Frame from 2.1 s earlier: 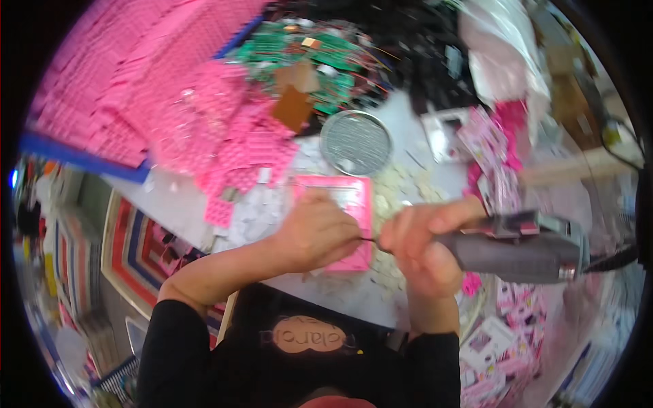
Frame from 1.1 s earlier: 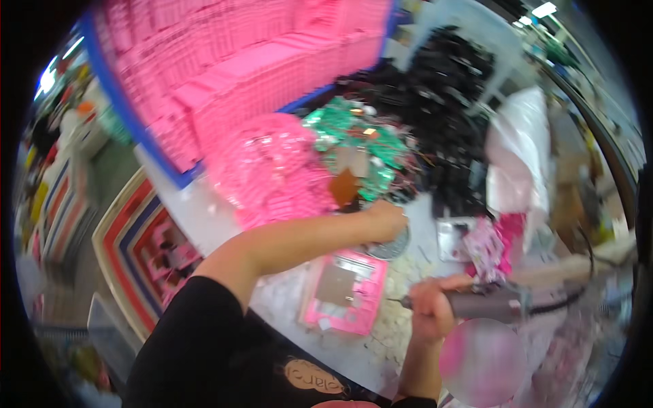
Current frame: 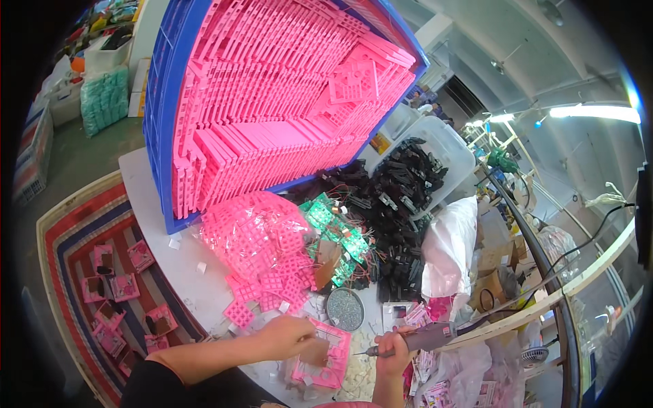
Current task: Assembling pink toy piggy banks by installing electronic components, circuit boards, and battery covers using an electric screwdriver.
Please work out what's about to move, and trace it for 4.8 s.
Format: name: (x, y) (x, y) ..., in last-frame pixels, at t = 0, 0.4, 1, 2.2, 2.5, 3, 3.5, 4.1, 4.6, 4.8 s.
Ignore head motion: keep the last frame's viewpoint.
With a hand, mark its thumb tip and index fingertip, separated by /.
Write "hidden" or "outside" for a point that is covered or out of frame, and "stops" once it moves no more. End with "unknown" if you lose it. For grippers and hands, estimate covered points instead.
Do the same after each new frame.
grey electric screwdriver: (418, 340) (421, 338) (418, 339) (394, 353) (390, 353) (409, 361) (413, 371) (392, 370) (377, 377) (398, 371)
left hand: (315, 343)/(305, 340) (288, 349)/(278, 350) (283, 347)/(274, 347) (301, 366)/(305, 365) (301, 367)/(302, 365) (307, 364)/(311, 361) (322, 362)/(326, 356) (333, 304)/(332, 303) (336, 300)/(336, 299) (335, 319)/(335, 316)
right hand: (394, 335)/(402, 328) (394, 334)/(404, 328) (388, 333)/(401, 323) (355, 337)/(364, 330) (348, 337)/(359, 331) (366, 346)/(373, 334) (378, 358)/(381, 347) (348, 356)/(354, 346) (326, 359)/(337, 352) (350, 360)/(359, 351)

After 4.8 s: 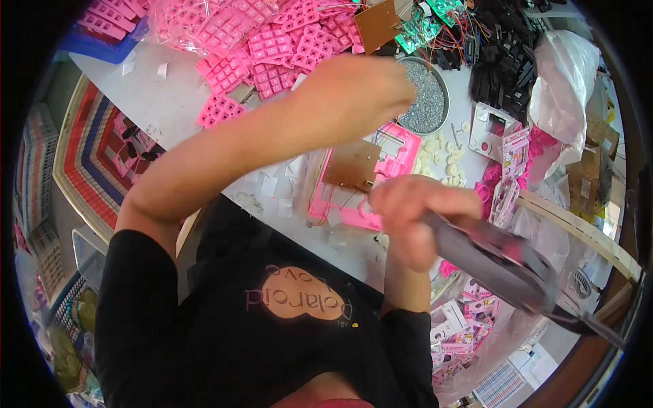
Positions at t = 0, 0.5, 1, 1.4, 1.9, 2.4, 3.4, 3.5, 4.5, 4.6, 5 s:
grey electric screwdriver: (480, 255) (488, 264) (468, 186) (485, 183) (523, 156) stops
left hand: (397, 113)/(397, 106) (330, 202)/(337, 185) (327, 207)/(325, 191) (307, 234)/(294, 212) (304, 228)/(296, 222) (333, 181)/(337, 174) (339, 193)/(341, 180) (339, 193)/(340, 180) (344, 187)/(346, 177) (342, 187)/(345, 177) (333, 185)/(336, 179)
right hand: (403, 231)/(429, 212) (432, 267)/(444, 224) (376, 143)/(399, 131) (388, 146)/(415, 116) (348, 213)/(343, 202) (353, 192)/(358, 186) (360, 187)/(364, 182) (362, 185)/(366, 179) (360, 193)/(365, 185) (358, 192)/(364, 186) (345, 207)/(353, 201)

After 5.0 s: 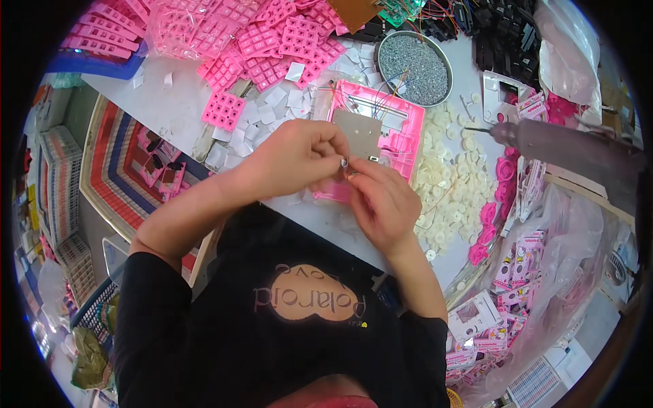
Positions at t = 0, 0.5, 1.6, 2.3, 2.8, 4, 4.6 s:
small copper contact with wire: (345, 165) (336, 176) (335, 173) (335, 170) hidden (337, 170) (335, 173)
left hand: (335, 164)/(339, 159) (338, 158)/(341, 147) (330, 142)/(344, 123) (308, 150)/(326, 138) (346, 166)/(362, 124) (318, 203)/(339, 186) (353, 226)/(377, 205)
right hand: (351, 187)/(356, 177) (351, 190)/(350, 179) (351, 198)/(345, 181) (344, 213)/(336, 182) (358, 199)/(350, 174) (390, 213)/(391, 205) (389, 227)/(388, 211)

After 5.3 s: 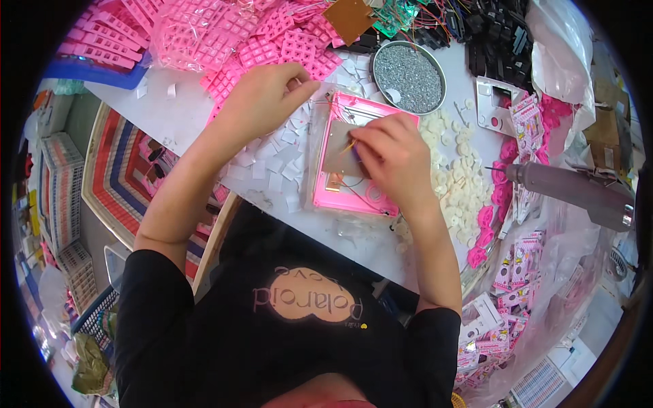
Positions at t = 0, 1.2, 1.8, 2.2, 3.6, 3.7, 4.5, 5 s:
left hand: (318, 88)/(309, 87) (357, 109)/(368, 79) (376, 114)/(395, 105) (380, 139)/(400, 130) (387, 155)/(402, 142) (381, 134)/(390, 124) (374, 127)/(375, 125) (372, 129)/(374, 125)
right hand: (363, 143)/(361, 132) (374, 102)/(374, 79) (388, 149)/(390, 145) (379, 165)/(382, 159) (384, 164)/(389, 161) (389, 157)/(393, 155) (391, 154)/(389, 143) (387, 165)/(386, 145)

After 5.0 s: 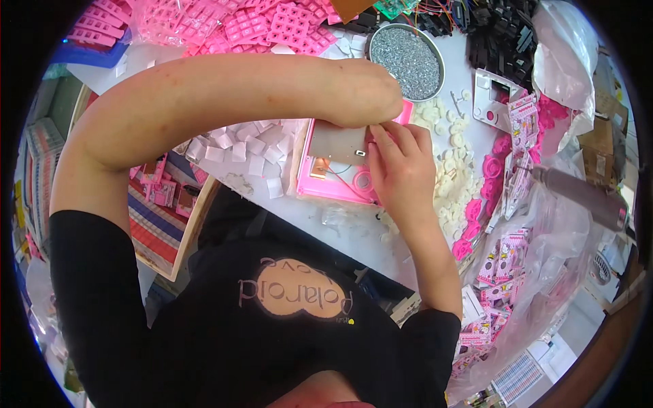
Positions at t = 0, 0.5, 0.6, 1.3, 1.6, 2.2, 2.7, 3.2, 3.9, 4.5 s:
black plastic motor module: hidden hidden hidden hidden hidden hidden hidden (472, 71) (362, 154) (353, 136)
left hand: (361, 112)/(364, 108) (352, 54)/(322, 48) (348, 64)/(311, 60) (343, 94)/(341, 82) (341, 92)/(342, 79) (348, 120)/(348, 113) (333, 113)/(333, 107) (335, 109)/(335, 103) (337, 114)/(337, 106) (339, 126)/(344, 116)
right hand: (376, 151)/(376, 129) (375, 150)/(371, 124) (375, 149)/(373, 124) (364, 94)/(369, 91) (378, 103)/(384, 102) (399, 117)/(405, 88) (423, 30)/(433, 26) (473, 88)/(480, 87) (382, 170)/(393, 131) (361, 160)/(374, 126)

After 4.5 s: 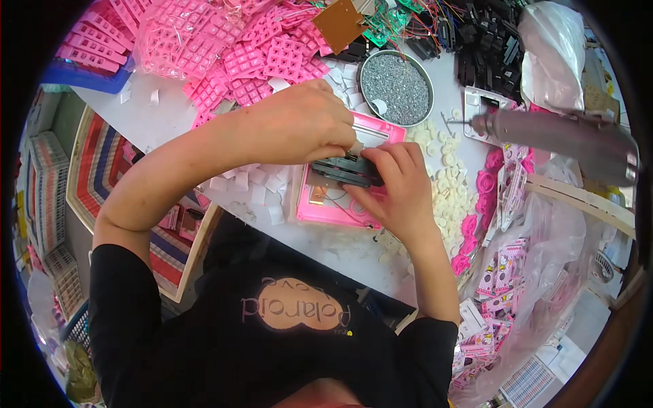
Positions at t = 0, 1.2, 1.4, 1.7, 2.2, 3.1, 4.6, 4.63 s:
grey electric screwdriver: (556, 137) (556, 137) (556, 137) (556, 137) (556, 137) (518, 261) (518, 230) (515, 226)
black plastic motor module: (347, 169) (341, 172) (338, 175) (335, 176) (407, 193) hidden (347, 174) (348, 174)
left hand: (335, 155)/(339, 146) (336, 155)/(332, 150) (336, 152)/(335, 147) (336, 159)/(326, 155) (370, 90)/(365, 82) (351, 192)/(362, 186) (320, 195)/(334, 151) (320, 195)/(334, 155)
right hand: (357, 187)/(368, 154) (354, 192)/(355, 158) (351, 191)/(353, 162) (348, 198)/(349, 166) (481, 158)/(541, 150) (428, 239)/(476, 183) (450, 208)/(491, 159) (443, 199)/(484, 150)

